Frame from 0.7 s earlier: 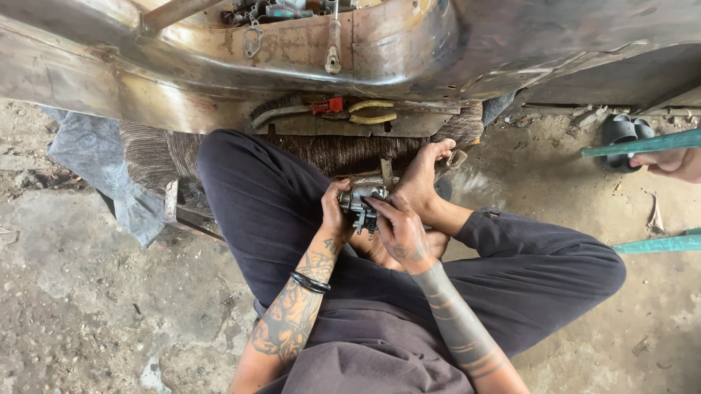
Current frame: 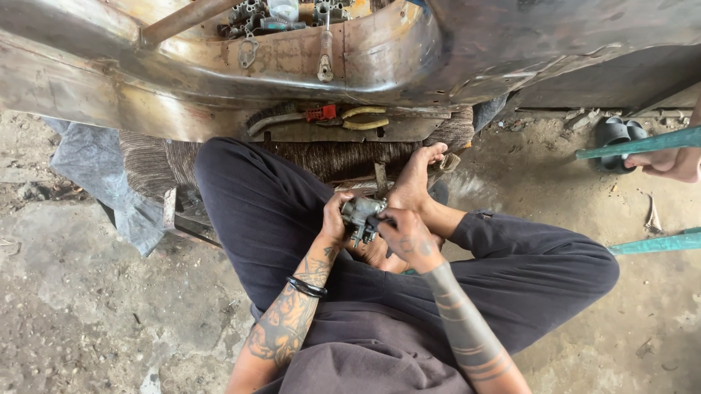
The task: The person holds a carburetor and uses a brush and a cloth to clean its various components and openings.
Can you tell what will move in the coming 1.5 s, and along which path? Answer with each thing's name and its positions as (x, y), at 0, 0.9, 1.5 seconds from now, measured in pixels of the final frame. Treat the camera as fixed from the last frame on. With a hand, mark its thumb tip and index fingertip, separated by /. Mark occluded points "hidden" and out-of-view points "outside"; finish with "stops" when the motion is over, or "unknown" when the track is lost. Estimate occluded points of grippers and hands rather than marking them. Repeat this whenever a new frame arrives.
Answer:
small black brush: (379, 221) (375, 216) (389, 202)
right hand: (381, 228)/(377, 223) (370, 225)/(368, 209) (388, 212)/(382, 202)

